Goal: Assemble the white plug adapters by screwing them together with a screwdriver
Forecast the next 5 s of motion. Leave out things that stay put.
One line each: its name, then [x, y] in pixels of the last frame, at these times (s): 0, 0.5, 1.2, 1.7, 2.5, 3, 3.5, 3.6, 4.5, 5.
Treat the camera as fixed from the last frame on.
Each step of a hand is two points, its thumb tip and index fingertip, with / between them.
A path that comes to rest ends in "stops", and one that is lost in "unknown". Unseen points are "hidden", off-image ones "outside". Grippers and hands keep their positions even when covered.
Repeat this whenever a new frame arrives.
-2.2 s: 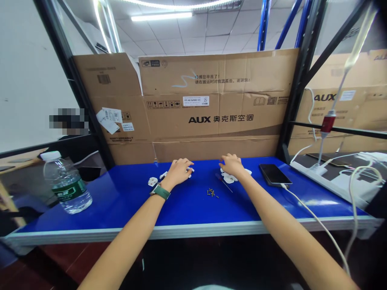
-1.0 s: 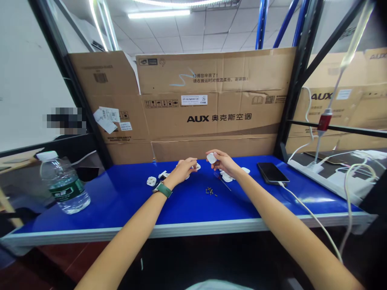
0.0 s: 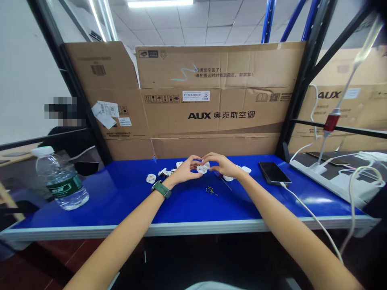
white plug base with pins: [201, 169] [199, 171] [200, 175] [198, 174] [200, 166] [201, 167] [205, 172] [204, 174] [202, 177] [202, 178]
white plug cover: [206, 165] [202, 173] [202, 179] [199, 177] [201, 164] [202, 165] [205, 168] [204, 177] [202, 181] [202, 181]
small screwdriver: [225, 183] [225, 183] [225, 183] [225, 183] [225, 183] [225, 183] [225, 183] [225, 183] [215, 162] hidden
left hand: [203, 176]/[202, 161] [201, 178]/[204, 166] [198, 181]/[207, 170] [197, 173]/[206, 168] [197, 165]/[202, 163] [199, 166]/[204, 164] [203, 168]/[204, 167] [203, 171]/[204, 171] [202, 183]/[207, 177] [201, 182]/[207, 175]
right hand: [211, 170]/[201, 166] [210, 172]/[197, 175] [205, 176]/[193, 176] [202, 178]/[193, 172] [205, 171]/[196, 159] [205, 169]/[196, 162] [206, 166]/[204, 163] [208, 163]/[206, 166] [215, 165]/[213, 161] [212, 187]/[209, 187]

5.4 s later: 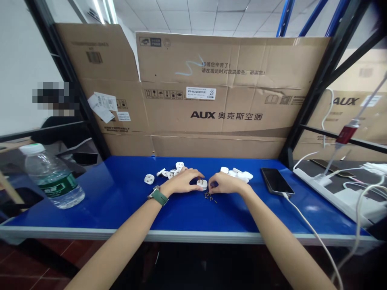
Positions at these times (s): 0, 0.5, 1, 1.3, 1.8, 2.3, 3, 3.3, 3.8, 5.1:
small dark screw: hidden hidden [208, 189] [205, 181] hidden hidden [203, 179] stops
right hand: [211, 192]/[210, 193] [209, 190]/[208, 190] [210, 192]/[209, 192] [207, 182]/[206, 183] [213, 186]/[214, 184] [215, 185]/[211, 187] [207, 180]/[204, 181] [207, 181]/[205, 182] [207, 181]/[205, 182] [209, 166]/[207, 166]

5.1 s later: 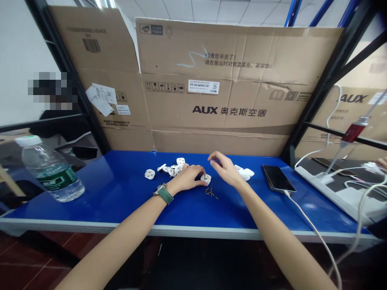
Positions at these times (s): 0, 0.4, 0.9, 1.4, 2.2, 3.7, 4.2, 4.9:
left hand: [208, 184]/[204, 177] [209, 184]/[205, 177] [209, 184]/[205, 177] [208, 185]/[205, 177] [208, 184]/[205, 177] [207, 181]/[207, 173] [192, 177]/[191, 167] [189, 171]/[188, 168]
right hand: [211, 162]/[208, 162] [213, 156]/[214, 160] [207, 162]/[212, 164] [208, 161]/[211, 163] [207, 163]/[205, 157] [215, 157]/[211, 149] [226, 165]/[225, 162] [227, 166]/[222, 164]

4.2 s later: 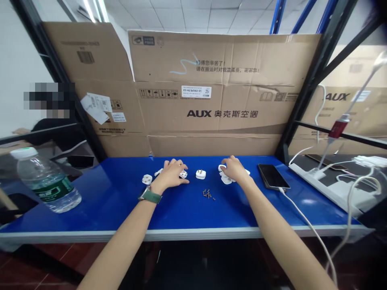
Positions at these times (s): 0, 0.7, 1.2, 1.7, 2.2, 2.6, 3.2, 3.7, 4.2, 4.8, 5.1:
white plug base with pins: [183, 174] [185, 171] [194, 174] [196, 172] [198, 173] [200, 172] [200, 171] [199, 170] [199, 169] [201, 170] [197, 176]
white plug cover: [222, 168] [220, 168] [215, 168] [211, 155] [210, 157] [201, 169] [201, 168] [199, 166] [199, 166] [201, 167] [197, 179]
left hand: [189, 180]/[188, 170] [186, 174]/[185, 171] [196, 179]/[194, 171] [198, 177]/[198, 171] [202, 179]/[201, 172] [202, 177]/[202, 172] [201, 174]/[200, 168] [201, 174]/[199, 167] [200, 170]/[199, 166] [200, 170]/[198, 170] [197, 174]/[193, 179]
right hand: [222, 166]/[221, 164] [223, 167]/[219, 165] [213, 169]/[215, 167] [214, 155]/[209, 154] [215, 153]/[208, 158] [203, 171]/[199, 166] [204, 173]/[201, 166] [203, 173]/[201, 166] [202, 174]/[199, 167] [206, 170]/[202, 169] [210, 179]/[209, 179]

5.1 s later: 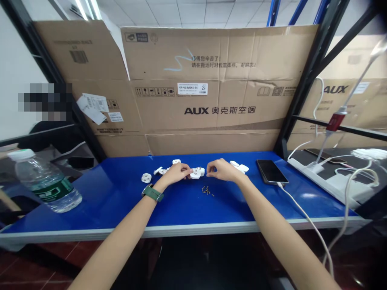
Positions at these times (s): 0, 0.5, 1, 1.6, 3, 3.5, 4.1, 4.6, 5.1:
white plug base with pins: [195, 173] [198, 178] stops
white plug cover: [195, 176] [198, 182] [199, 182] stops
small dark screw: hidden [205, 182] [199, 172] [198, 177] [199, 177] [200, 177] hidden hidden hidden
left hand: [195, 172]/[191, 176] [196, 175]/[191, 179] [200, 184]/[200, 176] [200, 184]/[197, 179] [202, 184]/[201, 175] stops
right hand: [208, 176]/[207, 176] [209, 182]/[206, 185] [204, 173]/[200, 173] [201, 176]/[198, 177] [203, 176]/[199, 178] [212, 150]/[215, 160] [208, 153]/[212, 163] [206, 153]/[208, 162] [201, 161]/[199, 152]

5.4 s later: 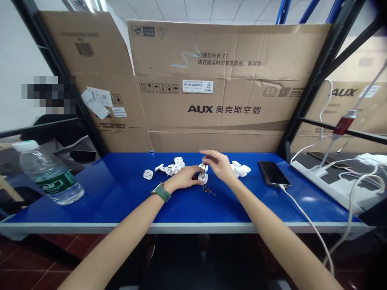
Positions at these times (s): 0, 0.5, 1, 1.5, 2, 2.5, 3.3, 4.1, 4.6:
small screwdriver: [206, 164] [207, 166] [207, 165] [206, 166] [205, 164] [220, 150] hidden [219, 169] hidden
white plug base with pins: [203, 177] [203, 178] [203, 178] [203, 177] [203, 177] [202, 171] [200, 169] [200, 169] hidden
white plug cover: [204, 181] [204, 182] [204, 182] [204, 181] [204, 181] [202, 175] [200, 173] [200, 173] hidden
white plug base with pins: hidden hidden hidden hidden hidden hidden [179, 166] [193, 162] [197, 167]
white plug cover: hidden hidden hidden hidden hidden hidden [222, 169] [216, 150] [202, 167]
left hand: [205, 185]/[205, 174] [204, 185]/[205, 174] [204, 185]/[205, 175] [204, 185]/[205, 175] [204, 184]/[205, 174] [203, 177]/[204, 167] [179, 173]/[181, 162] [193, 166]/[198, 157] [198, 173]/[201, 158]
right hand: [204, 159]/[200, 153] [202, 161]/[199, 156] [202, 163]/[200, 160] [201, 163]/[200, 160] [206, 160]/[199, 155] [217, 149]/[213, 146] [219, 171]/[221, 167] [220, 150]/[212, 149] [202, 172]/[202, 165]

